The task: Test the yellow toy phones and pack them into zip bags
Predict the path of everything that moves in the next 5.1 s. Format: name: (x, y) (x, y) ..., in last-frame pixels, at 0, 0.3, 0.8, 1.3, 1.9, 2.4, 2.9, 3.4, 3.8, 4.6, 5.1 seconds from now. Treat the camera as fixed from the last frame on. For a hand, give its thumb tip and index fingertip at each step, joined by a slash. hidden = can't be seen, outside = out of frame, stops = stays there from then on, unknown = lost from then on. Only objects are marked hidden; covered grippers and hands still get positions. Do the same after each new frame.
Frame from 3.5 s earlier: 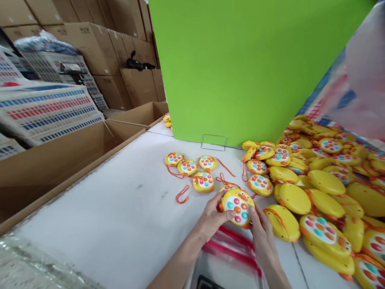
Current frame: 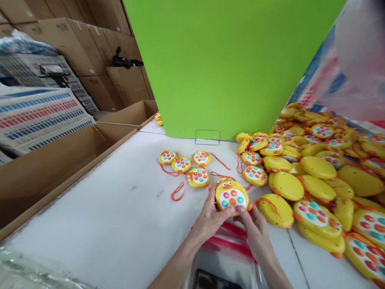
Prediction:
yellow duck toy phone: (232, 197) (232, 199) (235, 202) (235, 202) (237, 205) (239, 213) (235, 213) (235, 205) (208, 182) (198, 160) (198, 160)
yellow duck toy phone: (254, 175) (254, 175) (254, 175) (254, 175) (254, 175) (254, 175) (254, 175) (254, 175) (254, 175) (222, 200) (234, 203)
left hand: (235, 208)/(224, 184) (237, 212)/(225, 185) (239, 216)/(226, 185) (237, 212)/(227, 185) (234, 210)/(228, 187) (243, 225)/(233, 192) (234, 209)/(231, 193) (236, 214)/(229, 189) (208, 185)/(207, 180) (225, 198)/(225, 189) (233, 208)/(226, 189)
right hand: (243, 205)/(239, 200) (243, 206)/(241, 198) (239, 208)/(240, 197) (247, 204)/(242, 198) (249, 204)/(243, 196) (245, 206)/(243, 201) (243, 207)/(241, 195) (241, 206)/(242, 194) (241, 205)/(238, 198) (228, 209)/(220, 179) (239, 206)/(242, 192)

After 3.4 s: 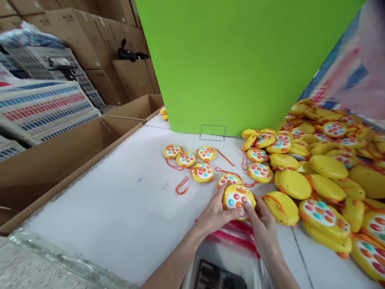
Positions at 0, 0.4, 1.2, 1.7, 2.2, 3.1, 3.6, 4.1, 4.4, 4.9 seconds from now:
yellow duck toy phone: (239, 201) (212, 177) (202, 154) stops
yellow duck toy phone: (260, 173) (260, 173) (226, 195) (238, 198) (239, 207) (235, 196) (171, 184) stops
yellow duck toy phone: (281, 208) (281, 208) (281, 208) (281, 208) (281, 208) (281, 208) (270, 200) (247, 203) (246, 205) (243, 216)
left hand: (241, 209)/(233, 184) (213, 179)/(211, 174) (230, 193)/(230, 185) (237, 203)/(230, 184) (235, 199)/(234, 192) (233, 200)/(229, 184) (211, 180)/(218, 180) (243, 213)/(238, 190) (243, 216)/(242, 199) (245, 212)/(244, 202)
right hand: (245, 202)/(246, 190) (245, 200)/(242, 193) (232, 204)/(225, 174) (244, 202)/(246, 188) (244, 208)/(245, 189) (254, 204)/(251, 195) (272, 209)/(272, 193) (254, 206)/(250, 193) (254, 208)/(249, 196) (249, 216)/(245, 203)

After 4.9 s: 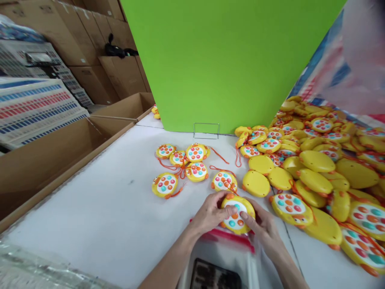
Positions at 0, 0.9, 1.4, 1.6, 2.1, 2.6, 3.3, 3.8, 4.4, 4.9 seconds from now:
yellow duck toy phone: (237, 214) (241, 216) (192, 166) (173, 182) stops
yellow duck toy phone: (256, 183) (256, 183) (256, 183) (250, 182) (232, 197) (231, 210) (232, 210) (194, 165) (194, 158) (194, 158)
yellow duck toy phone: (261, 164) (261, 164) (261, 164) (261, 164) (261, 164) (261, 164) (261, 164) (255, 165) (228, 202) (229, 197)
left hand: (238, 210)/(238, 199) (241, 218)/(239, 196) (195, 172)/(204, 172) (211, 182)/(218, 182) (229, 195)/(228, 186) (233, 202)/(232, 194) (232, 202)/(231, 189) (196, 173)/(205, 173) (223, 191)/(228, 185) (224, 191)/(227, 184)
right hand: (243, 213)/(239, 200) (247, 206)/(244, 197) (258, 196)/(261, 182) (252, 192)/(250, 175) (240, 199)/(235, 194) (235, 203)/(231, 199) (236, 203)/(235, 192) (250, 170)/(251, 158) (237, 195)/(232, 189) (234, 203)/(235, 186)

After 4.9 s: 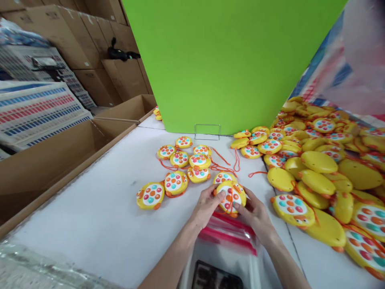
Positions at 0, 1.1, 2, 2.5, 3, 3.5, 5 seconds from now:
yellow duck toy phone: (230, 197) (176, 170) stops
yellow duck toy phone: (293, 210) (281, 201) (227, 201) (234, 202) (199, 170) (192, 196) (192, 196)
yellow duck toy phone: (281, 179) (281, 179) (281, 179) (281, 179) (281, 179) (276, 170) (232, 204)
left hand: (225, 192)/(228, 185) (218, 185)/(226, 186) (224, 191)/(224, 188) (235, 204)/(233, 190) (197, 173)/(205, 171) (213, 184)/(220, 185) (229, 198)/(225, 190)
right hand: (235, 203)/(236, 187) (285, 212)/(285, 195) (242, 203)/(240, 191) (241, 204)/(244, 191) (258, 195)/(261, 183) (274, 176)/(276, 168) (239, 201)/(237, 188)

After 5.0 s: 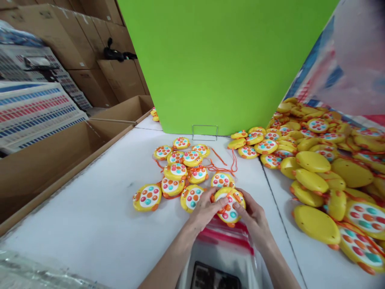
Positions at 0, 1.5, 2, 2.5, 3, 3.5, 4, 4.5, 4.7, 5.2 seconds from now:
yellow duck toy phone: (230, 205) (232, 157) (235, 207) (238, 203) (229, 194) (202, 176) stops
yellow duck toy phone: hidden (229, 139) (229, 139) (229, 139) (229, 139) (227, 139) (212, 161) (224, 190) (234, 200) (240, 213)
left hand: (227, 199)/(223, 190) (209, 184)/(216, 182) (237, 215)/(233, 190) (235, 206)/(232, 189) (222, 193)/(221, 182) (203, 182)/(213, 179) (208, 184)/(211, 176) (224, 194)/(223, 185) unknown
right hand: (236, 201)/(234, 189) (237, 150)/(232, 153) (241, 186)/(237, 187) (245, 214)/(243, 205) (248, 200)/(243, 193) (230, 141)/(232, 139) (221, 165)/(219, 162) (247, 196)/(249, 185) (242, 202)/(241, 192) (252, 216)/(247, 203)

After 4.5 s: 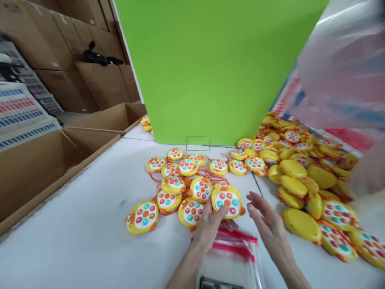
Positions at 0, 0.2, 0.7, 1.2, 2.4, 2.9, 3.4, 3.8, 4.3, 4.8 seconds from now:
yellow duck toy phone: (227, 202) (239, 212) (246, 224) (248, 224) (246, 222) (265, 200) (257, 203) (239, 222) (244, 219) (247, 216)
right hand: (248, 206)/(248, 195) (245, 213)/(241, 202) (255, 226)/(248, 212) (260, 226)/(251, 212) (255, 226)/(249, 207) (252, 202)/(270, 179) (254, 200)/(249, 192) (245, 213)/(238, 204) (247, 214)/(241, 204) (249, 212)/(244, 202)

